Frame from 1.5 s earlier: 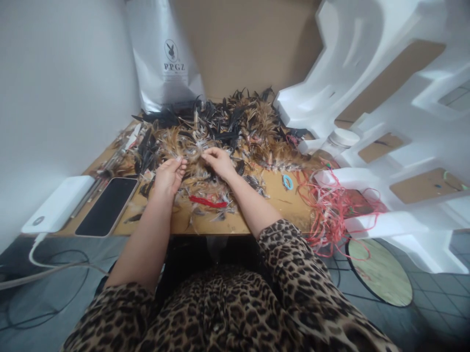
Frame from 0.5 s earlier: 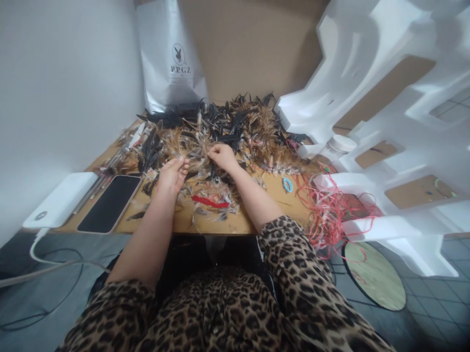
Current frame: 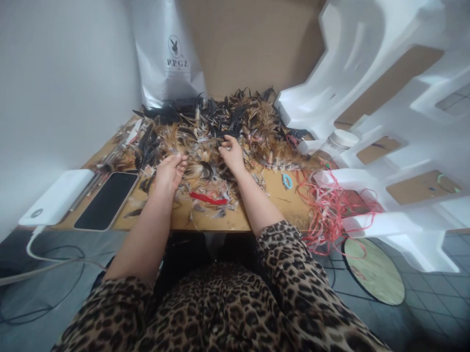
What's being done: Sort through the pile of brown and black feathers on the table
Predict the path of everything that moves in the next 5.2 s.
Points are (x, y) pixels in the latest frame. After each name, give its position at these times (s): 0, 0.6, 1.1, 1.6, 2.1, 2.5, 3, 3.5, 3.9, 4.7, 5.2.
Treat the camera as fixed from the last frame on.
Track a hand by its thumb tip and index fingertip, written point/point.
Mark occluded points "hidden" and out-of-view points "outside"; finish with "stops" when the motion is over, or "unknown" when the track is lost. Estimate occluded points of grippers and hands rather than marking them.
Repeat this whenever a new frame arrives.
bunch of brown feathers: (172, 142) (173, 141) (175, 142) (175, 143) (180, 142) (188, 143) (191, 145) (193, 147) (192, 147) (197, 147) (199, 147)
black feather: (206, 170) (204, 162) (216, 145) (224, 135) hidden hidden hidden hidden hidden hidden hidden
left hand: (182, 154)/(181, 156) (184, 155)/(184, 156) (185, 155)/(184, 158) (185, 155)/(185, 157) (188, 156)/(187, 157) (193, 159)/(193, 159) (196, 162)/(197, 161) (196, 163)/(197, 162) (194, 162)/(195, 160) (200, 163)/(200, 165) (201, 163)/(200, 165)
right hand: (219, 148)/(222, 137) (207, 163)/(211, 165) (216, 149)/(220, 153) (230, 138)/(231, 132) (214, 154)/(215, 157) (217, 142)/(219, 146) (209, 144)/(214, 147) (210, 143)/(212, 146) (198, 159)/(201, 157) stops

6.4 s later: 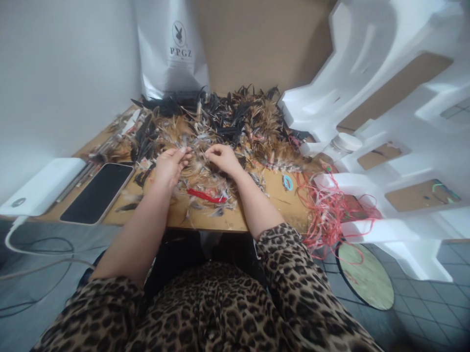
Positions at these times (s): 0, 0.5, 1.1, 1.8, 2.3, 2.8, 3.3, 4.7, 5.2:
bunch of brown feathers: (181, 134) (192, 135) (196, 137) (194, 139) (197, 142) (185, 136) (185, 136) (196, 142) (195, 143)
left hand: (186, 149)/(184, 152) (193, 154)/(193, 155) (197, 156)/(198, 157) (195, 155)/(196, 155) (200, 160)/(200, 162) (190, 151)/(189, 153) (189, 151)/(189, 152) (202, 158)/(199, 161) (201, 161)/(201, 164)
right hand: (206, 154)/(207, 157) (216, 150)/(218, 150) (217, 140)/(214, 148) (202, 149)/(207, 152) (200, 149)/(204, 153) (203, 167)/(203, 167) (202, 163)/(203, 165) (197, 154)/(200, 155) (197, 155)/(200, 157)

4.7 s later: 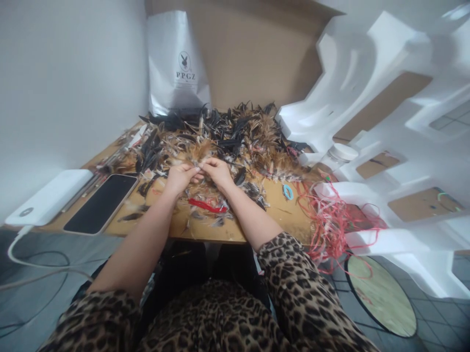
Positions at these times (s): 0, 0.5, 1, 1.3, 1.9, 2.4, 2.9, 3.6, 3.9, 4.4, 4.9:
bunch of brown feathers: (198, 154) (197, 154) (178, 146) (177, 145) (184, 149) (194, 157) (192, 156) (191, 155) (194, 156) (198, 157) (199, 156)
left hand: (203, 168)/(201, 171) (203, 172)/(203, 175) (188, 159)/(189, 163) (188, 160)/(189, 163) (194, 164)/(195, 165) (201, 172)/(204, 171) (196, 168)/(198, 167) (195, 168)/(197, 167) (197, 170)/(201, 169) (201, 171)/(203, 173) (204, 171)/(203, 174)
right hand: (199, 164)/(202, 166) (199, 166)/(201, 168) (204, 172)/(201, 171) (201, 177)/(198, 176) (209, 159)/(211, 158) (206, 159)/(208, 159) (209, 158)/(206, 161) (202, 163)/(201, 161) (202, 164)/(204, 164) stops

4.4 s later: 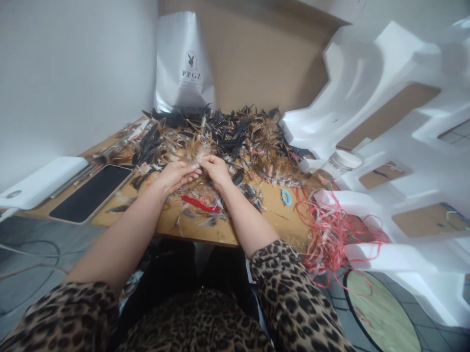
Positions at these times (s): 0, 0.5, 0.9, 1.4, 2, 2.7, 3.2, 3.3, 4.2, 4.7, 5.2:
bunch of brown feathers: (195, 154) (197, 152) (198, 152) (204, 153) (184, 139) (174, 137) (186, 144) (188, 145) (194, 149) stops
left hand: (198, 168)/(199, 170) (200, 168)/(199, 171) (200, 169)/(198, 172) (200, 171)/(200, 173) (186, 156)/(187, 158) (181, 153)/(181, 155) (191, 160)/(192, 161) (191, 161)/(193, 162) (197, 166)/(198, 169) stops
right hand: (197, 160)/(200, 162) (196, 161)/(200, 163) (194, 164)/(199, 166) (194, 162)/(200, 168) (203, 161)/(204, 161) (203, 170)/(202, 172) (205, 159)/(206, 161) (205, 158)/(206, 160) (198, 160)/(199, 161) stops

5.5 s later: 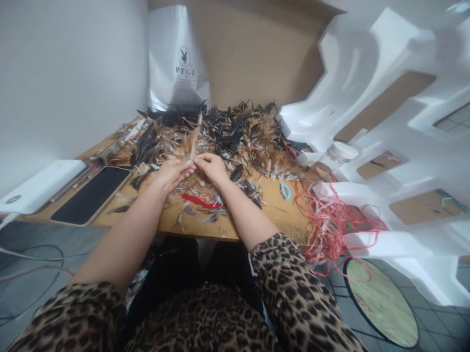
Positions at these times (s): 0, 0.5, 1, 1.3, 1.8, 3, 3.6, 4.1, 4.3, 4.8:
bunch of brown feathers: (189, 146) (194, 146) (198, 150) (199, 150) (186, 143) (187, 141) (193, 143) (192, 143) (190, 143) (203, 151)
right hand: (194, 160)/(194, 161) (193, 157)/(197, 160) (192, 160)/(200, 167) (193, 158)/(198, 165) (196, 183)/(196, 184) (201, 160)/(206, 164) (201, 160)/(202, 163) (209, 153)/(210, 156) stops

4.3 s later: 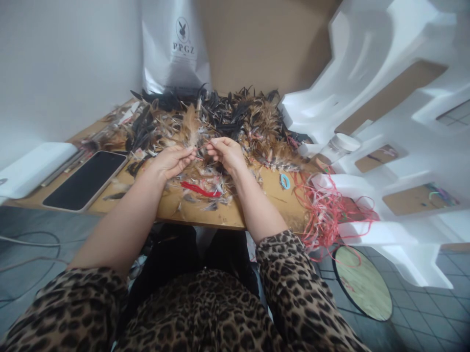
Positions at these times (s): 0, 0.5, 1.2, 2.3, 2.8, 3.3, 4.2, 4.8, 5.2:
bunch of brown feathers: (190, 128) (203, 138) (206, 139) (206, 134) (200, 132) (211, 170) (204, 135) (212, 145) (199, 131)
left hand: (194, 150)/(195, 150) (201, 155)/(197, 157) (199, 161)/(198, 166) (200, 150)/(199, 153) (192, 148)/(193, 152) (207, 167)/(206, 173) (197, 154)/(197, 157) (203, 161)/(197, 166) (202, 155)/(198, 157)
right hand: (211, 139)/(211, 143) (209, 138)/(210, 143) (194, 154)/(193, 157) (207, 147)/(209, 151) (196, 158)/(194, 161) (207, 152)/(207, 155) (199, 151)/(197, 155) (203, 153)/(205, 153) (198, 148)/(203, 152)

